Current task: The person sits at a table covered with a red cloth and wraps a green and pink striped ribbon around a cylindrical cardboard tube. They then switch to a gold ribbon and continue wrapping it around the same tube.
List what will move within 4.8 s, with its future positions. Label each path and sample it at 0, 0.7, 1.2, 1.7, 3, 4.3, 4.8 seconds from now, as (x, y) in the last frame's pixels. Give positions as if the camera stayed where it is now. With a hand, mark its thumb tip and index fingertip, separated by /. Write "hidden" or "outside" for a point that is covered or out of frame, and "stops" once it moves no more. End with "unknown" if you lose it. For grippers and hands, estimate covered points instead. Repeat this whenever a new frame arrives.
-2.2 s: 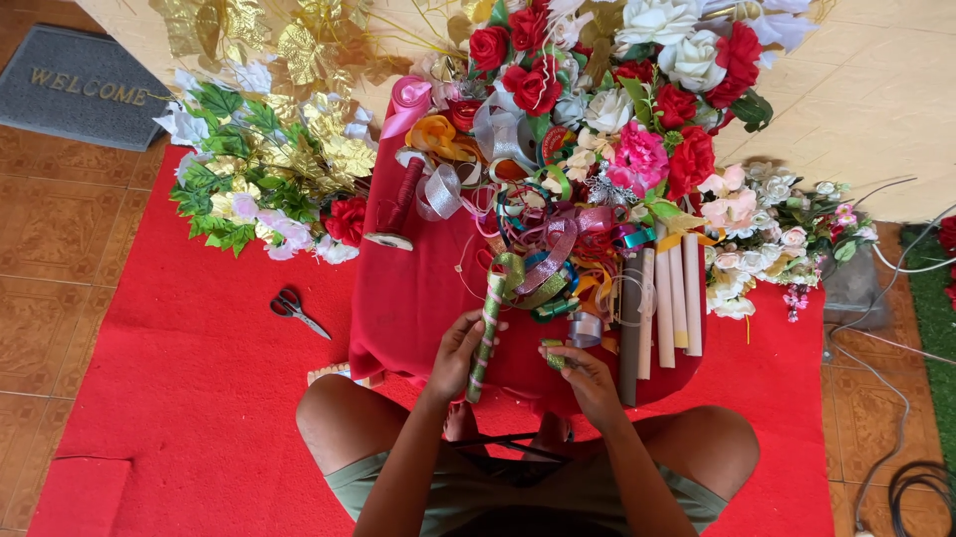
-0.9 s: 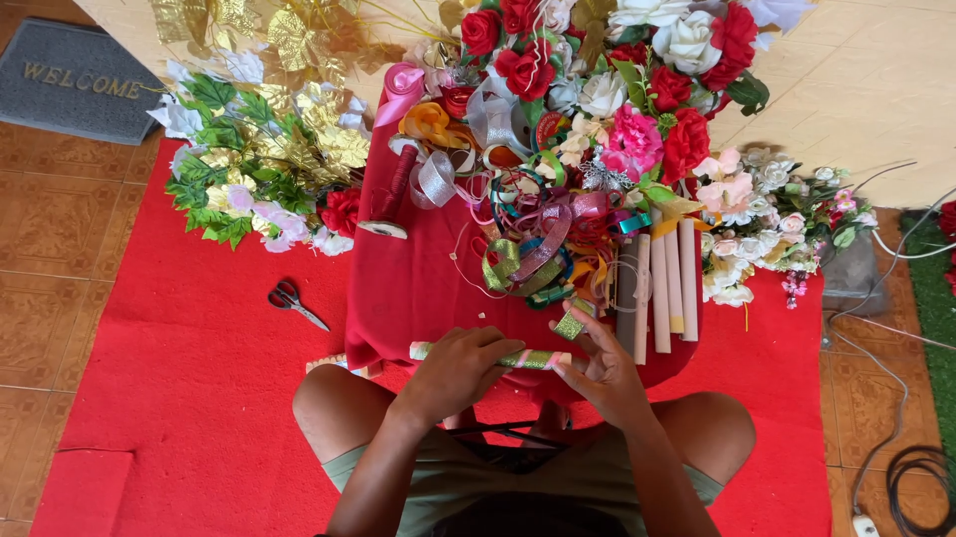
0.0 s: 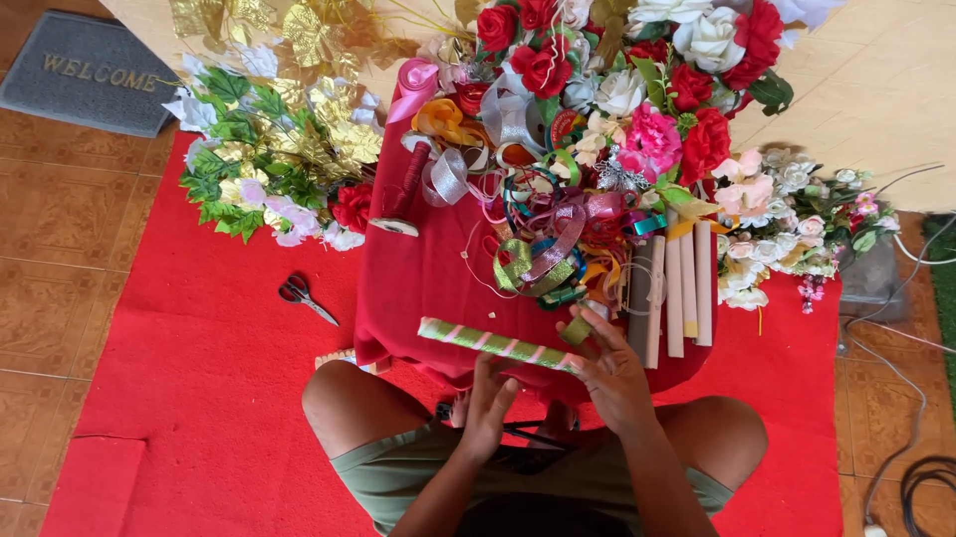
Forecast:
green and pink striped tube: (500, 346) (488, 339) (488, 337) (492, 336) (388, 293) (390, 288) (395, 286)
short green glitter ribbon piece: (578, 327) (597, 332) (571, 336) (570, 335) (441, 222) stops
tangled bunch of colourful ribbons: (541, 245) (541, 245) (541, 245) (541, 245) (541, 245) (552, 192) (519, 206)
left hand: (513, 381)/(503, 355) (534, 357)/(534, 341) (540, 354)/(540, 339) (540, 354)/(541, 340) (432, 304)/(428, 295) (435, 302)/(435, 295) (441, 303)/(435, 290)
right hand: (576, 360)/(584, 311) (598, 358)/(595, 315) (567, 358)/(561, 321) (567, 356)/(560, 318) (486, 343)/(479, 339) (572, 144)/(579, 115) (493, 267)/(484, 269)

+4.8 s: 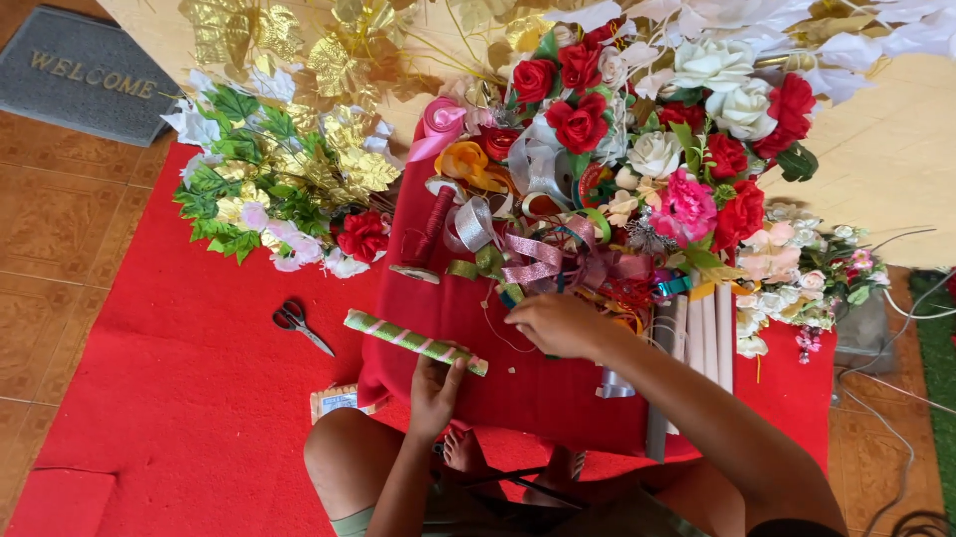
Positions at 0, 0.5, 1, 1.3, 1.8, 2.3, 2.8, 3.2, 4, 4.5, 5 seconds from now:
green and pink striped tube: (415, 342) (415, 342) (414, 344) (415, 345) (415, 345) (415, 347) (452, 397) (488, 434) (494, 450) stops
short orange-gold ribbon piece: hidden hidden hidden hidden hidden (604, 377) (600, 404) (590, 444) (581, 439) stops
tangled bunch of colourful ribbons: (550, 265) (546, 255) (546, 255) (545, 251) (550, 271) (575, 284) stops
left hand: (463, 361)/(457, 346) (463, 363)/(457, 347) (462, 365)/(456, 348) (461, 364)/(456, 348) (461, 365)/(455, 350) (461, 364)/(454, 351) (502, 414)/(499, 397) (548, 459)/(544, 436) (563, 473)/(557, 450) stops
right hand: (522, 327)/(510, 327) (527, 299)/(539, 297) (536, 281)/(533, 286) (530, 279)/(526, 289) (542, 266)/(535, 261) (638, 361)/(624, 351) (612, 424)/(601, 412) (605, 473)/(598, 451) (592, 466)/(585, 442) (586, 468)/(584, 444) (585, 469)/(585, 443)

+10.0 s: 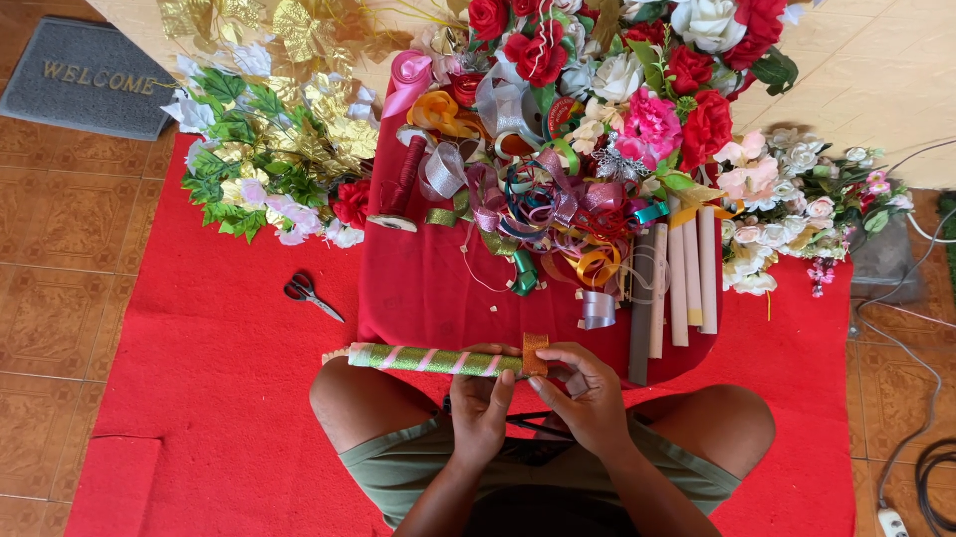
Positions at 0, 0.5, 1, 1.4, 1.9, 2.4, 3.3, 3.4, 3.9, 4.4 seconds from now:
short orange-gold ribbon piece: (535, 354) (535, 351) (536, 356) (537, 354) (534, 355) (533, 361) (529, 365) (527, 363) (516, 372) (520, 374)
left hand: (510, 372)/(504, 354) (513, 369)/(509, 353) (515, 375)/(510, 355) (519, 376)/(512, 356) (515, 366)/(514, 351) (510, 372)/(506, 358) (504, 371)/(500, 355) (502, 370)/(497, 352) (493, 361)/(486, 342) (493, 362)/(486, 343)
right hand: (534, 379)/(537, 354) (534, 376)/(537, 350) (538, 376)/(548, 329) (540, 373)/(548, 331) (543, 373)/(547, 336) (545, 377)/(548, 338) (516, 379)/(513, 365) (514, 379)/(510, 367) (516, 395)/(510, 396) (528, 393)/(516, 394)

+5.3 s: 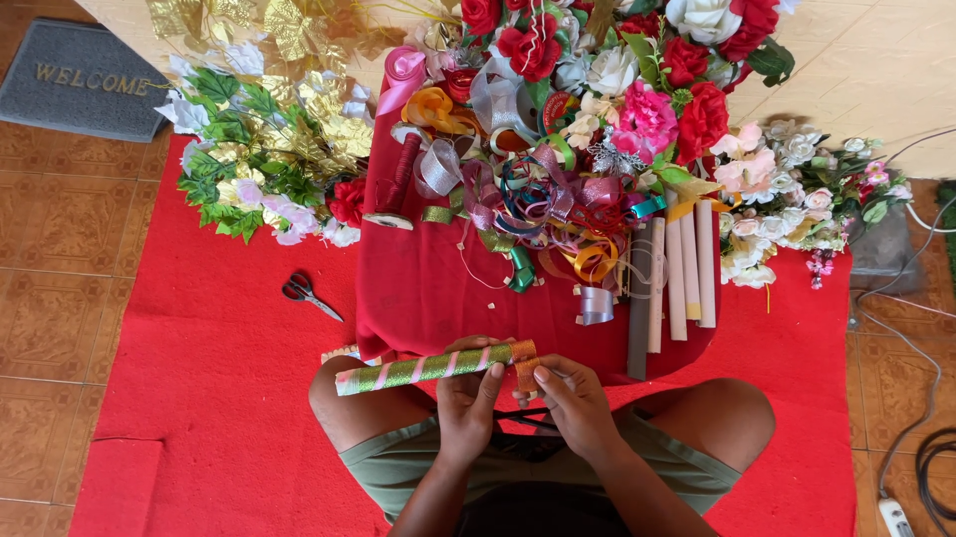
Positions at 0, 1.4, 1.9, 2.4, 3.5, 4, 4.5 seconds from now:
green and pink striped tube: (435, 367) (429, 377) (431, 388) (444, 408) (451, 374) (449, 379) (450, 394)
short orange-gold ribbon piece: (527, 368) (519, 348) (523, 362) (535, 368) stops
left hand: (498, 366)/(490, 345) (511, 372)/(484, 354) (515, 383)/(485, 366) (529, 394)/(503, 383) (518, 382)/(484, 350) (526, 386)/(491, 363) (530, 390)/(491, 371)
right hand: (538, 372)/(522, 374) (525, 406)/(513, 360) (535, 380)/(538, 353) (533, 380)/(532, 365) (537, 380)/(548, 364) (537, 384)/(546, 366) (543, 376)/(548, 366)

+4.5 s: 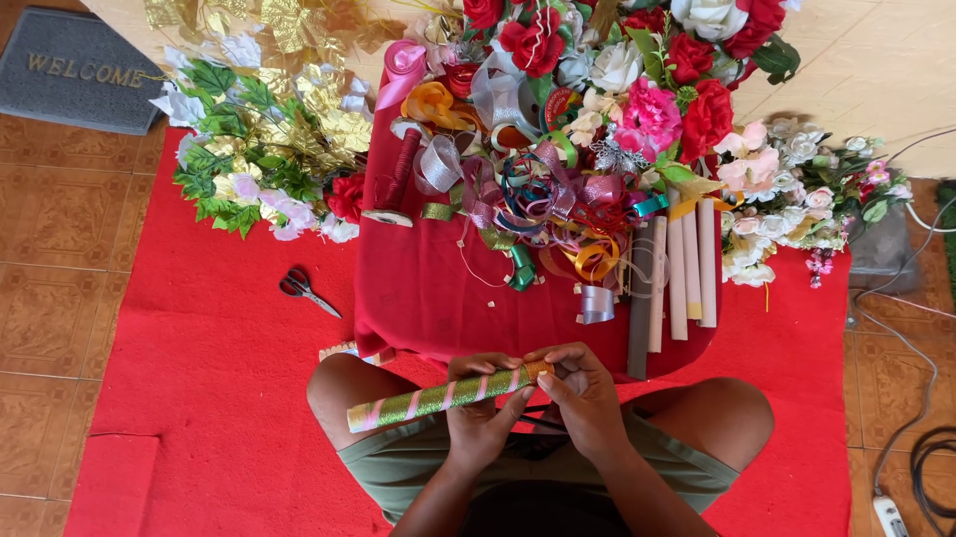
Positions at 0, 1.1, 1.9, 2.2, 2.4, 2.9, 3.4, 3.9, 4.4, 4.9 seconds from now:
green and pink striped tube: (450, 395) (459, 411) (440, 370) (496, 392) (508, 376) (497, 295) (483, 294) (473, 296) (462, 292) (461, 290)
short orange-gold ribbon piece: (539, 370) (541, 366) (513, 336) (488, 312) (486, 302) (460, 262) (438, 260) (423, 264) (403, 268) (403, 266)
left hand: (530, 391)/(491, 373) (530, 392)/(504, 380) (505, 357)/(477, 343) (501, 344)/(497, 340) (496, 334)/(497, 325) (478, 297)/(485, 278) (470, 297)/(463, 285) (479, 305)/(476, 282) (465, 293)/(463, 275) (464, 292)/(462, 274)
right hand: (543, 377)/(548, 367) (551, 361)/(536, 356) (547, 353)/(522, 336) (510, 407)/(472, 422) (506, 403)/(491, 404) (514, 330)/(514, 312) (516, 342)/(521, 312) (513, 337)/(518, 312) (584, 238)/(581, 223) (623, 194)/(623, 189)

